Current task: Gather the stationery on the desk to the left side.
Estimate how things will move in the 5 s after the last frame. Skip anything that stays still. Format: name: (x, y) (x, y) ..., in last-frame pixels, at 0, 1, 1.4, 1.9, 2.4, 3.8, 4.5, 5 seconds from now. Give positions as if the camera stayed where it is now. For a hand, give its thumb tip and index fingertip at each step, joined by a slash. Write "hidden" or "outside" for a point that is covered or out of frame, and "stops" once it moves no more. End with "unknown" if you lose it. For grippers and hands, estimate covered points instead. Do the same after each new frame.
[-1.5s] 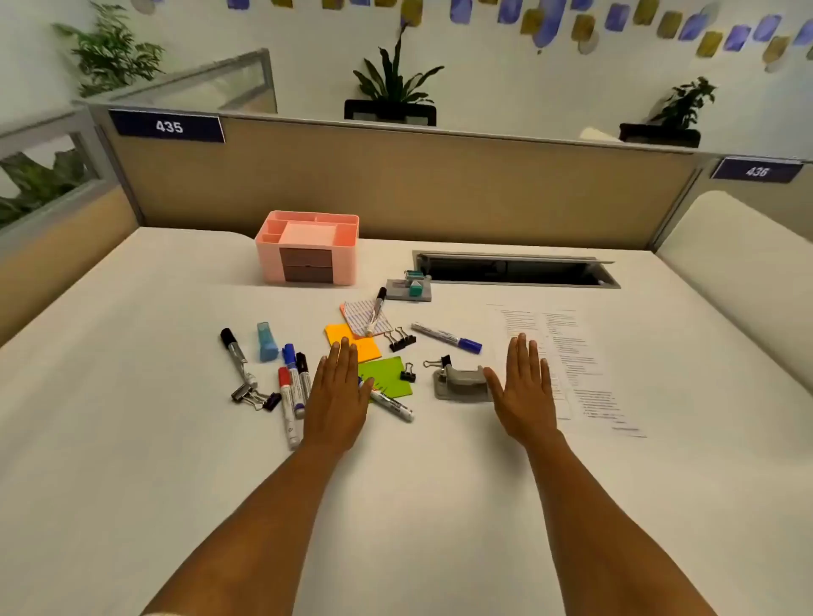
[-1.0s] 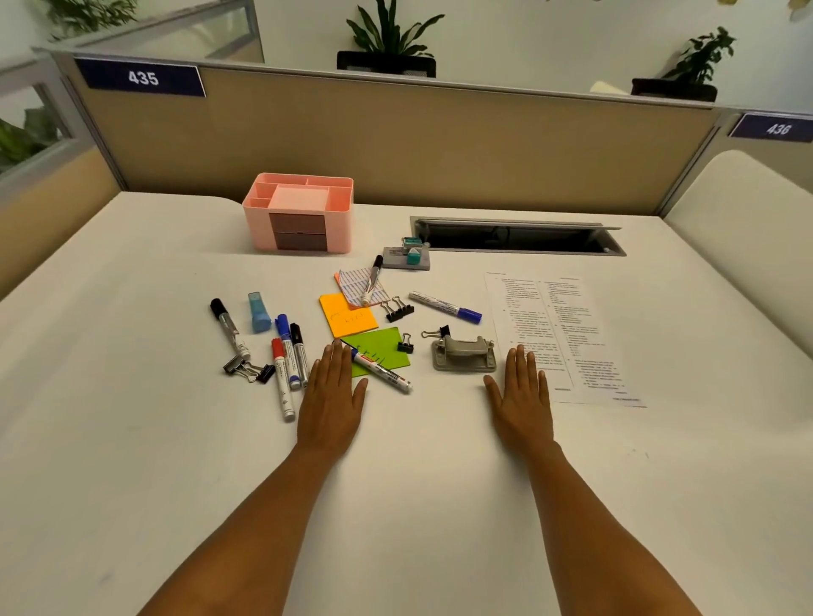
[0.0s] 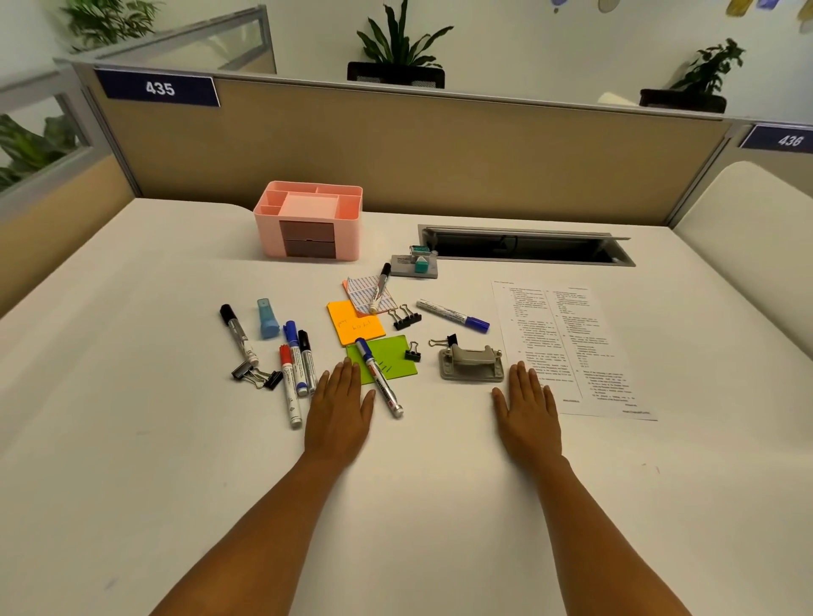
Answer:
grey hole punch: (471, 365) (449, 361) (438, 354) (390, 355) (336, 355) (324, 320) (324, 320) (312, 339)
green sticky note pad: (385, 358) (385, 358) (385, 358) (347, 365) (296, 367) (269, 369) (260, 370) (260, 370)
orange sticky note pad: (354, 321) (354, 321) (354, 321) (354, 321) (302, 299) (300, 300) (227, 306) (229, 305)
patterned notepad: (370, 295) (370, 295) (370, 295) (370, 295) (343, 283) (337, 281) (273, 285) (265, 295)
thick whiteboard marker with blue cap: (379, 377) (379, 377) (379, 377) (379, 377) (303, 382) (273, 398) (263, 398) (263, 398)
grey marker with blue cap: (453, 316) (438, 308) (433, 308) (393, 302) (344, 302) (328, 296) (294, 309) (265, 320)
white marker with black cap: (380, 286) (380, 286) (380, 286) (380, 286) (353, 281) (354, 281) (255, 292) (251, 288)
white marker with black cap: (238, 333) (238, 333) (235, 328) (222, 319) (219, 305) (222, 295) (175, 290) (168, 306)
light blue highlighter: (267, 318) (267, 318) (257, 314) (246, 310) (242, 299) (237, 296) (187, 293) (183, 298)
white marker with red cap: (290, 386) hidden hidden hidden hidden hidden hidden (176, 348)
white marker with blue cap: (296, 356) (290, 326) (285, 330) (269, 327) (256, 317) (245, 320) (212, 326) (187, 331)
slim marker with black cap: (307, 359) (309, 369) (311, 372) (292, 371) (262, 365) hidden hidden (191, 353)
black binder clip: (243, 371) (243, 371) (240, 371) (222, 370) (200, 367) (130, 327) stops
black binder clip: (413, 353) (413, 353) (413, 353) (378, 356) (327, 359) (296, 362) stops
pair of black binder clips: (406, 319) (406, 319) (406, 319) (386, 321) (331, 316) (323, 319) (249, 337) (251, 331)
left hand: (370, 380)/(350, 376) (312, 335)/(297, 322) (309, 347)/(294, 332) (290, 342)/(277, 323) (274, 326)/(267, 314) (253, 322)/(237, 298) (198, 312)/(188, 294) (156, 339)/(148, 336)
right hand: (499, 391)/(518, 363) (453, 318)/(454, 305) (438, 322)/(438, 313) (392, 320)/(400, 315) (339, 326)/(350, 315) (322, 297)/(329, 276) (239, 310)/(237, 291) (344, 317)/(349, 312)

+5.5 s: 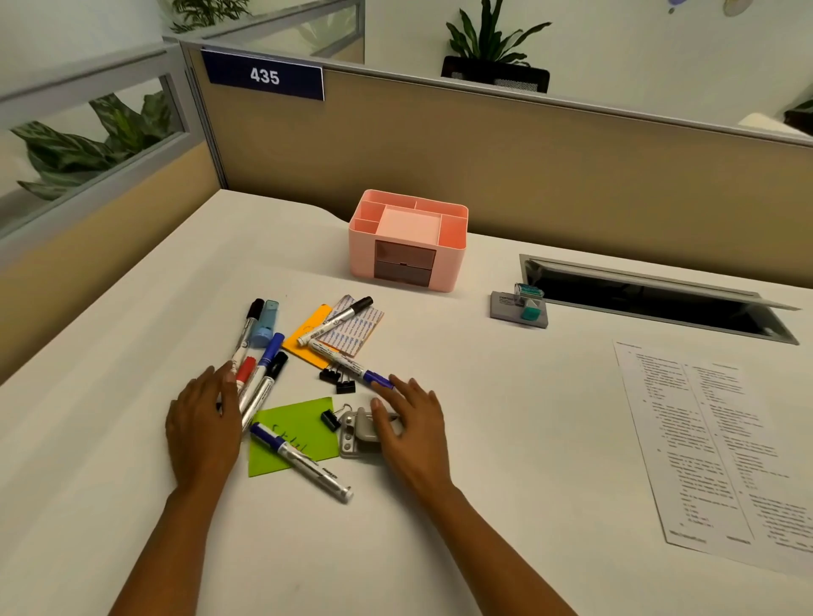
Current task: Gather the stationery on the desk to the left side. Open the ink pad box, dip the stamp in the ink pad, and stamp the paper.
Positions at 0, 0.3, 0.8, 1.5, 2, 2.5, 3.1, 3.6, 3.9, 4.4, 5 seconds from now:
teal and silver stamp: (530, 301) (530, 301) (530, 301) (530, 301) (530, 301) (531, 295) (531, 294) (555, 285) (545, 279) (525, 295) (525, 294)
grey hole punch: (365, 432) (324, 430) (294, 426) (317, 418) stops
green sticky note pad: (293, 436) (259, 436) (236, 429) (208, 430) stops
thick whiteboard marker with blue cap: (301, 461) (286, 474) (252, 475) (234, 481) (234, 481) hidden hidden hidden hidden hidden hidden
grey marker with blue cap: (352, 365) (328, 360) (302, 355) (321, 354) stops
white marker with black cap: (246, 331) (244, 331) (234, 330) (220, 325) stops
white marker with red cap: (240, 378) (231, 379) (214, 369) (211, 369) (211, 369) (211, 369) hidden hidden hidden hidden hidden
white marker with blue cap: (260, 366) (259, 367) (245, 359) (229, 359) stops
black binder clip: (332, 419) (293, 418) (269, 413) (268, 413) (268, 412) (268, 412) (268, 412) hidden hidden hidden hidden
pair of black binder clips: (338, 380) (329, 382) (301, 374) (305, 380) stops
left hand: (227, 379)/(221, 366) (203, 373)/(215, 363) (183, 359)/(194, 354) (312, 327)/(314, 317) (466, 295)/(461, 281) (517, 325)/(493, 281) (522, 324)/(501, 281) (517, 320)/(499, 280) stops
right hand: (378, 403)/(371, 379) (338, 395)/(337, 373) (306, 389)/(303, 372) (464, 349)/(461, 343) (543, 296)/(551, 291) (517, 297)/(546, 288) (529, 301)/(547, 293) (548, 291)/(539, 294) (543, 290)/(551, 284) (526, 328)/(530, 295) (534, 317)/(530, 291)

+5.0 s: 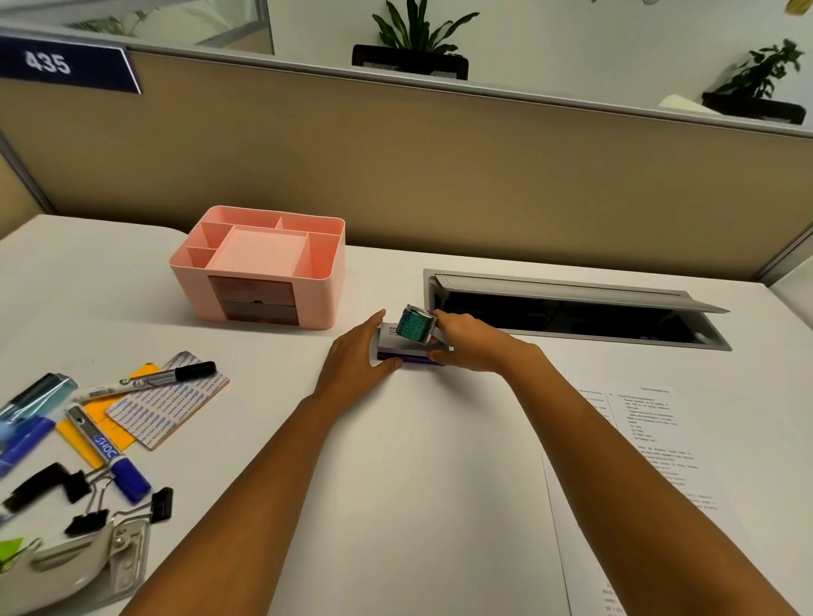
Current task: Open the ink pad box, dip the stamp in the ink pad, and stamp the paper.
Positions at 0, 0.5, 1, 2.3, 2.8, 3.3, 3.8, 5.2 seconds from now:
teal and silver stamp: (418, 325) (418, 324) (425, 292) (438, 274) (440, 317) (425, 327) (423, 329) (421, 335)
right hand: (429, 355)/(426, 319) (428, 357)/(426, 318) (438, 304)/(436, 290) (433, 282)/(442, 279) (435, 305)/(451, 291) (420, 319)/(428, 291) (419, 322)/(424, 298) (421, 329)/(423, 306)

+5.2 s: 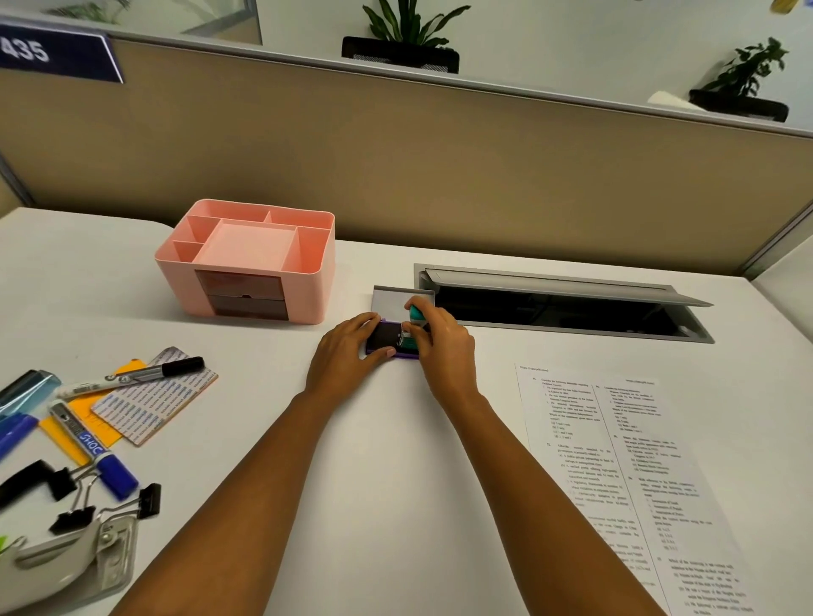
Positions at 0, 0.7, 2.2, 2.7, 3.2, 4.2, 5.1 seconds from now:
teal and silver stamp: (412, 329) (412, 324) (415, 324) (483, 298) (571, 322) outside outside
left hand: (393, 346)/(376, 314) (393, 346)/(377, 314) (393, 346)/(377, 314) (391, 342)/(379, 310) (411, 382)/(402, 346) outside/(597, 551) outside/(579, 536)
right hand: (411, 324)/(413, 300) (409, 316)/(412, 294) (415, 318)/(422, 292) (501, 303)/(491, 300) (586, 335)/(567, 339) outside outside

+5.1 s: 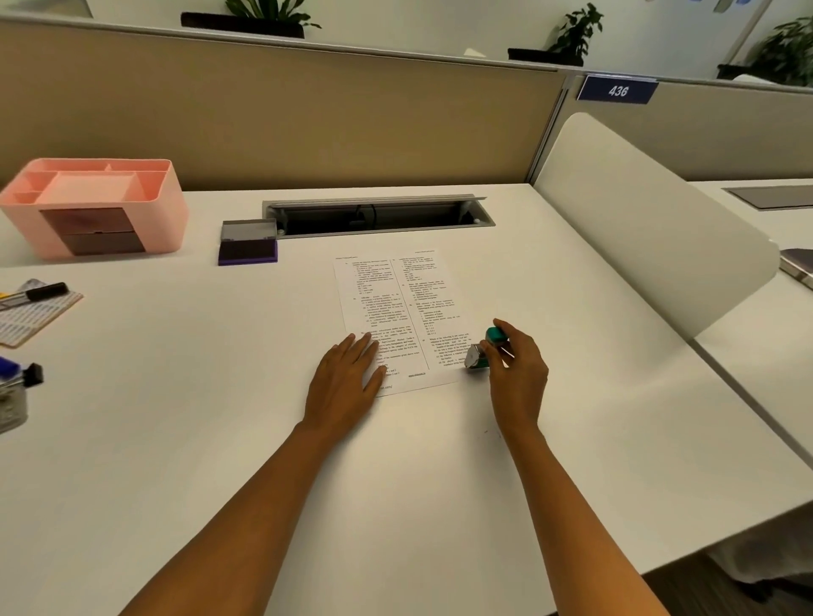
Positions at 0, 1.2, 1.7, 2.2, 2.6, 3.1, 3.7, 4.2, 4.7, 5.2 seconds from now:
teal and silver stamp: (484, 351) (478, 351) (480, 353) (490, 344) (536, 311) (471, 263) (356, 201) (304, 193) (295, 200) (295, 206)
left hand: (382, 367)/(372, 337) (390, 365)/(377, 338) (392, 366)/(378, 337) (391, 367)/(377, 338) (390, 367)/(378, 337) (382, 354)/(372, 324) (272, 266)/(268, 251) (218, 226)/(213, 214) (217, 217)/(217, 212) (213, 215)/(215, 213)
right hand: (487, 345)/(498, 321) (482, 346)/(491, 325) (483, 348)/(491, 326) (499, 332)/(508, 318) (559, 317)/(551, 318) (500, 260)/(484, 267) (366, 200)/(366, 201) (313, 186)/(318, 197) (303, 194)/(307, 203) (303, 205)/(305, 208)

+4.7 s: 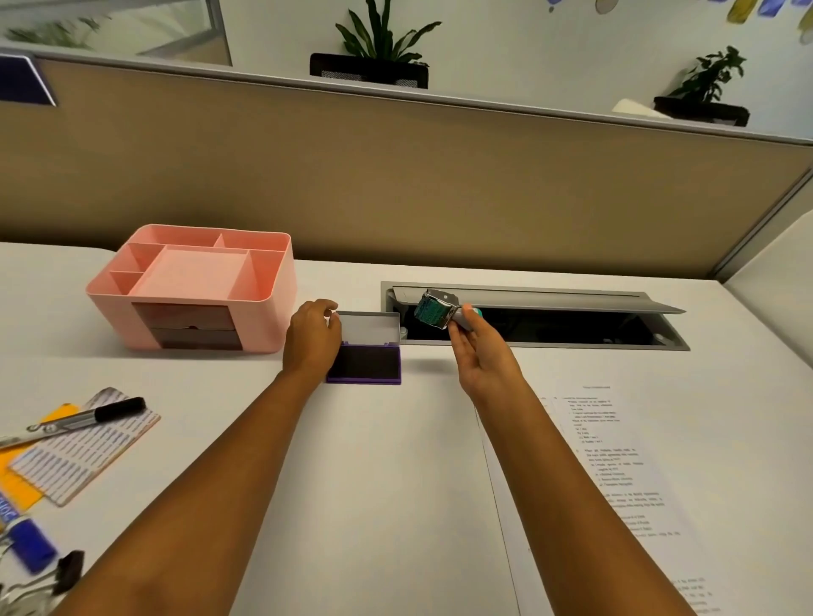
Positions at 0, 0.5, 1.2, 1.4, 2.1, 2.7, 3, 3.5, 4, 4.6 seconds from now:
teal and silver stamp: (442, 310) (440, 319) (442, 325) (442, 324) (451, 322) (453, 323) (449, 328) (427, 330) (398, 342) (383, 352)
grey ink pad box: (366, 349) (366, 350) (365, 350) (365, 349) (368, 349) (371, 365) (370, 365) (371, 366) (371, 365) (361, 368)
left hand: (334, 313)/(333, 302) (328, 307)/(328, 300) (335, 304)/(331, 305) (335, 302)/(331, 302) (339, 309)/(336, 297) (338, 375)/(337, 363) (340, 379)/(336, 365) (365, 381)/(350, 335) (368, 382)/(358, 343) (370, 380)/(357, 342)
right hand: (457, 307)/(453, 312) (453, 319)/(452, 321) (455, 326)/(456, 325) (455, 326)/(455, 325) (466, 322)/(464, 322) (473, 323)/(469, 321) (465, 331)/(470, 323) (441, 331)/(450, 327) (404, 350)/(416, 342) (376, 369)/(385, 361)

